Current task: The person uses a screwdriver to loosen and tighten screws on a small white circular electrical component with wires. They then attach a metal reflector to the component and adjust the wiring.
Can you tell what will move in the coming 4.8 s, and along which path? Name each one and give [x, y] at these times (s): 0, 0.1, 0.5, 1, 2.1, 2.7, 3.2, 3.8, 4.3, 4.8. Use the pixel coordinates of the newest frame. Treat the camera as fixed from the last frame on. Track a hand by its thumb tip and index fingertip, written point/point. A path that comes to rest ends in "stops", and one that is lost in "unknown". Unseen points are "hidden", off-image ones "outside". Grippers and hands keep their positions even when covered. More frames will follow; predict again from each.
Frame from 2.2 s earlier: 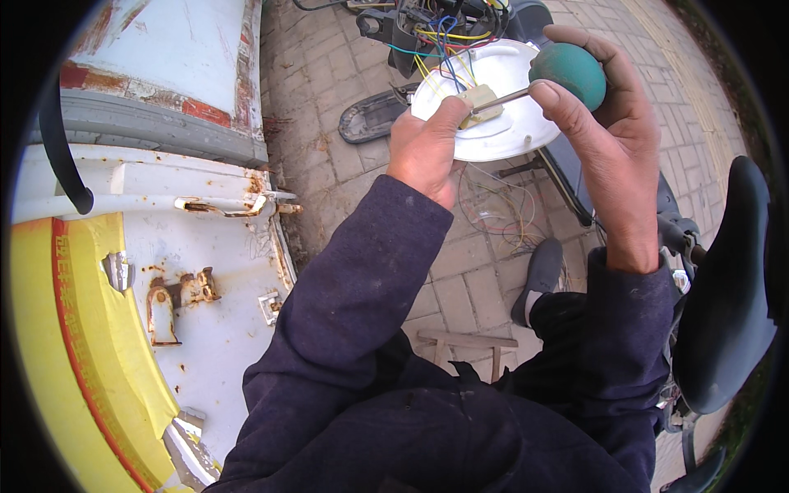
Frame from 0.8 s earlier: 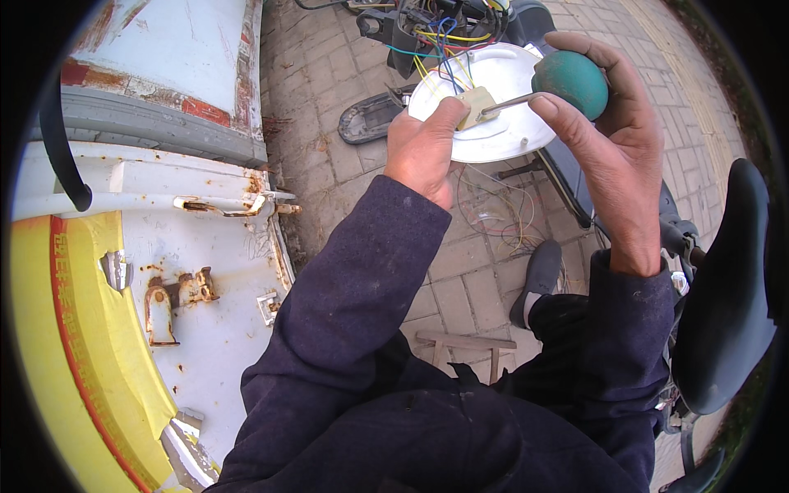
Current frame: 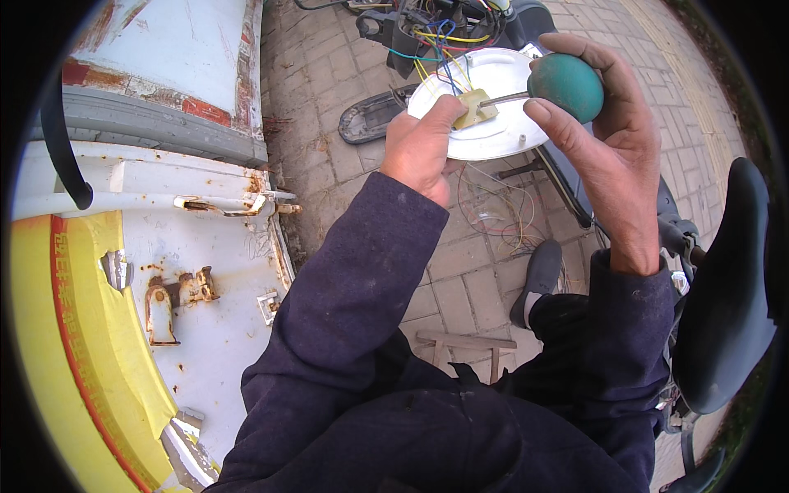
green-handled screwdriver: [560, 88] [559, 89] [562, 93] [561, 98] [556, 106] [558, 106] [558, 90] [552, 79] [548, 80] [545, 73]
right hand: [534, 114]/[551, 47] [532, 114]/[550, 46] [535, 116]/[545, 48] [541, 125]/[542, 57] [544, 137]/[532, 66] [547, 137]/[535, 65] [528, 106]/[543, 46] [502, 94]/[533, 20] [504, 64]/[539, 26] [504, 75]/[535, 29]

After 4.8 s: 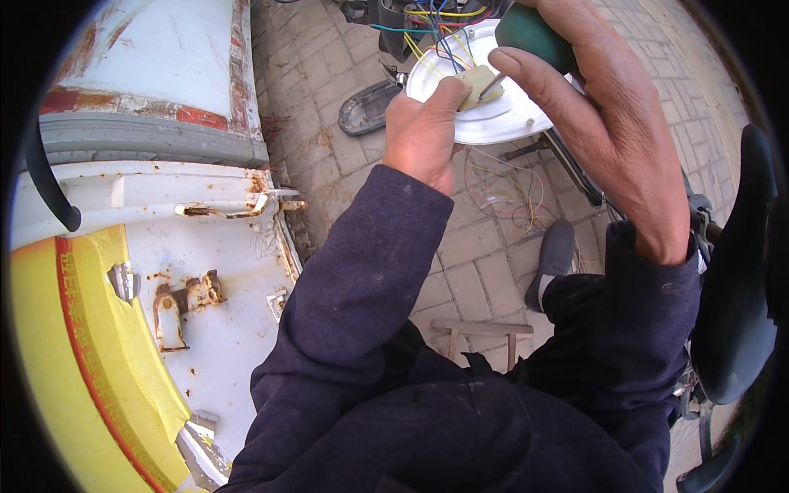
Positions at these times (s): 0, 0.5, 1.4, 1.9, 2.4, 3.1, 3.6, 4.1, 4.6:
green-handled screwdriver: [528, 36] [526, 44] [524, 54] [531, 49] [510, 93] hidden hidden [511, 109] [523, 102]
white round housing with wired circuit board: [480, 81] [483, 87] [480, 83] [489, 89] [502, 95] [497, 110] [485, 112] [504, 113] [498, 99]
left hand: [469, 81]/[466, 65] [469, 86]/[472, 66] [476, 81]/[473, 65] [480, 86]/[472, 72] [486, 95]/[477, 85] [476, 81]/[481, 77] [473, 83]/[475, 83] [483, 88]/[484, 84] [478, 91]/[471, 69]
right hand: [481, 41]/outside [493, 69]/outside [485, 55]/[511, 4] [470, 49]/[525, 3] [498, 54]/[543, 27] unknown

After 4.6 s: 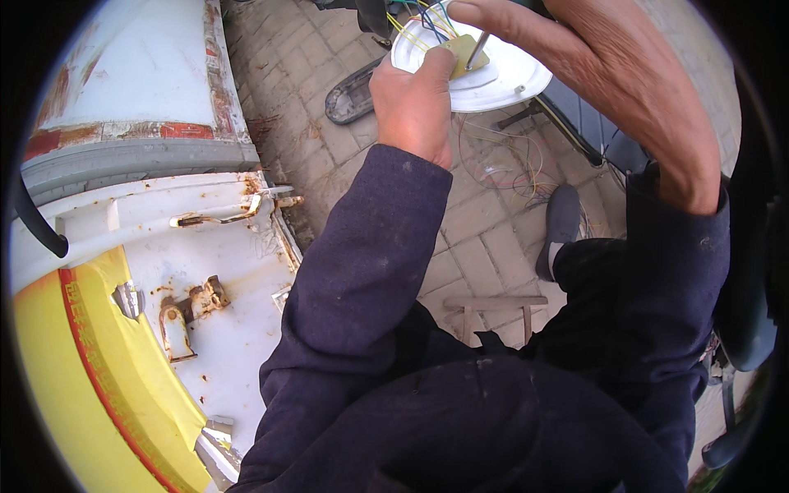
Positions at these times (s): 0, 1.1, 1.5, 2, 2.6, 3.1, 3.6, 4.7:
green-handled screwdriver: [478, 48] [507, 11] [491, 3] [512, 23] [527, 11] [525, 12] [513, 5] [500, 24]
white round housing with wired circuit board: [472, 62] [458, 47] [456, 45] [456, 50] [457, 54] [459, 57] [457, 57] [447, 56]
left hand: [448, 57]/[440, 36] [437, 51]/[427, 21] [437, 52]/[426, 20] [437, 54]/[429, 25] [437, 55]/[425, 26] [441, 54]/[427, 29] [438, 59]/[426, 28] [431, 63]/[427, 35]
right hand: outside [484, 39]/outside outside [496, 56]/outside [478, 10]/[528, 7] [492, 36]/outside [473, 7]/outside outside

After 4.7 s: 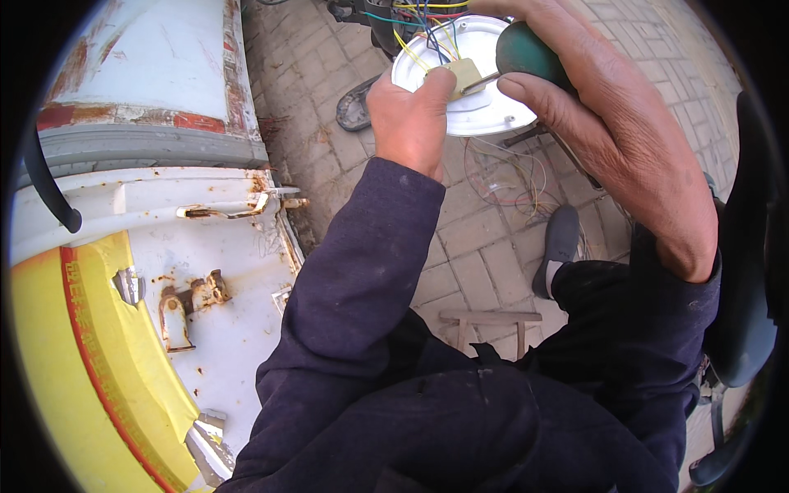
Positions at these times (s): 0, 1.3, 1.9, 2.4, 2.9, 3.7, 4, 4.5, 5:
green-handled screwdriver: [524, 54] [518, 36] [550, 110] [546, 109] [545, 105] [539, 105] [546, 116] [539, 120] [531, 121]
white round housing with wired circuit board: [466, 75] [473, 89] [462, 60] [480, 53] [477, 49] [473, 49] [486, 52] stops
left hand: [450, 80]/[448, 52] [460, 75]/[453, 58] [433, 68]/[433, 63] [442, 63]/[448, 61] [431, 49]/[441, 56] [439, 55]/[442, 61] [449, 54]/[447, 55] [452, 56]/[453, 60] [449, 55]/[445, 51]
right hand: [470, 10]/[545, 18] [484, 40]/[521, 9] [517, 58]/[534, 90] [528, 61]/[516, 73] [526, 65]/[513, 72] [519, 63]/[508, 68] [513, 72]/[509, 74] [506, 68]/[503, 72] [511, 65]/[509, 72]

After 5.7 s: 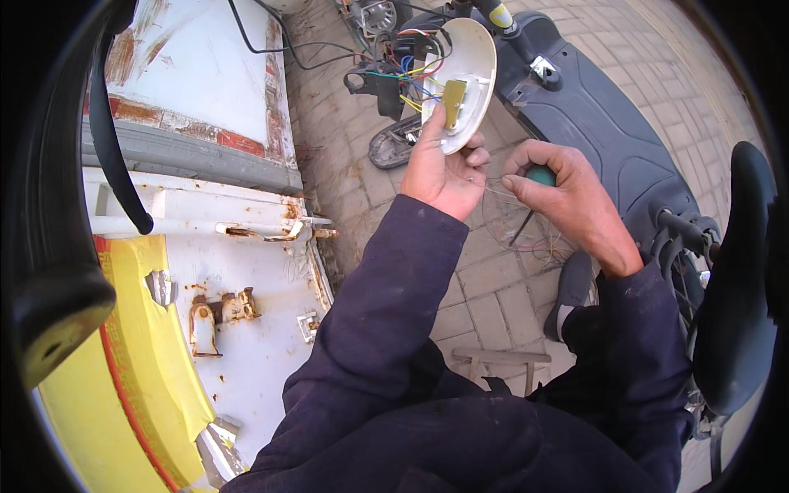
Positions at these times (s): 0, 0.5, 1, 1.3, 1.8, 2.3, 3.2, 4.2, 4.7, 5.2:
green-handled screwdriver: [540, 180] [509, 191] [506, 193] [511, 187] [525, 177] [534, 171] [556, 171] [573, 144] [573, 146] [570, 150]
white round housing with wired circuit board: [461, 86] [481, 91] [490, 92] [490, 89] [487, 90] [492, 95] [511, 110] [524, 112] stops
left hand: [436, 100]/[457, 103] [452, 107]/[472, 102] [446, 105]/[473, 99] [434, 104]/[469, 93] [437, 105]/[473, 93] [443, 108]/[473, 95] [501, 142]/[480, 103] [502, 143]/[497, 107] [503, 138]/[500, 111] [502, 138]/[499, 117]
right hand: [510, 180]/[517, 177] [488, 190]/[488, 176] [491, 195]/[492, 184] [492, 187]/[493, 176] [499, 175]/[497, 170] [506, 166]/[504, 166] [533, 136]/[532, 140] [549, 130]/[547, 129] [548, 133]/[548, 132] [548, 135]/[550, 136]

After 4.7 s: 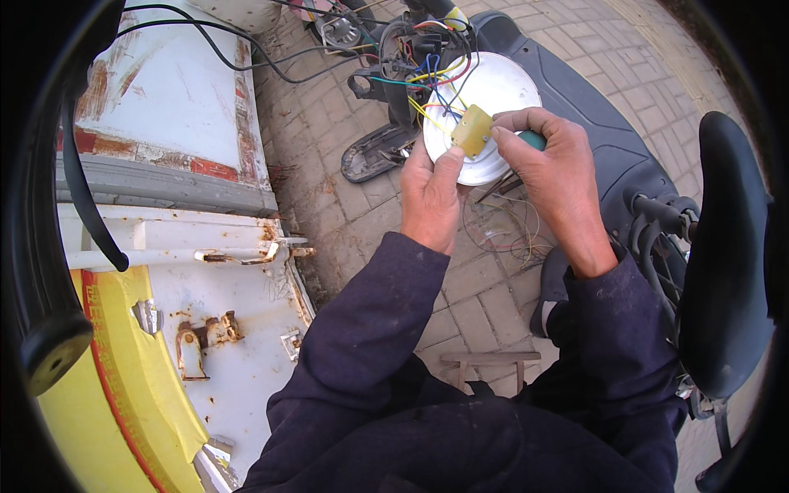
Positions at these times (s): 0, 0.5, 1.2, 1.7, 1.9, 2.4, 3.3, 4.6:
green-handled screwdriver: [530, 143] [527, 148] [521, 152] [521, 150] [521, 151] [496, 181] [500, 170] [548, 106]
white round housing with wired circuit board: [481, 116] [483, 116] [484, 115] [477, 117] [460, 113] [450, 124] [468, 115] [474, 132]
left hand: [456, 145]/[454, 117] [456, 144]/[454, 123] [453, 142]/[454, 124] [445, 142]/[447, 127] [434, 139]/[434, 124] [414, 149]/[397, 124] [462, 155]/[454, 143] [452, 151]/[444, 143]
right hand: [502, 134]/[504, 132] [501, 136]/[505, 137] [497, 140]/[501, 140] [495, 141]/[500, 140] [489, 142]/[490, 141] [471, 150]/[471, 154] [476, 144]/[478, 148] [529, 86]/[531, 75]

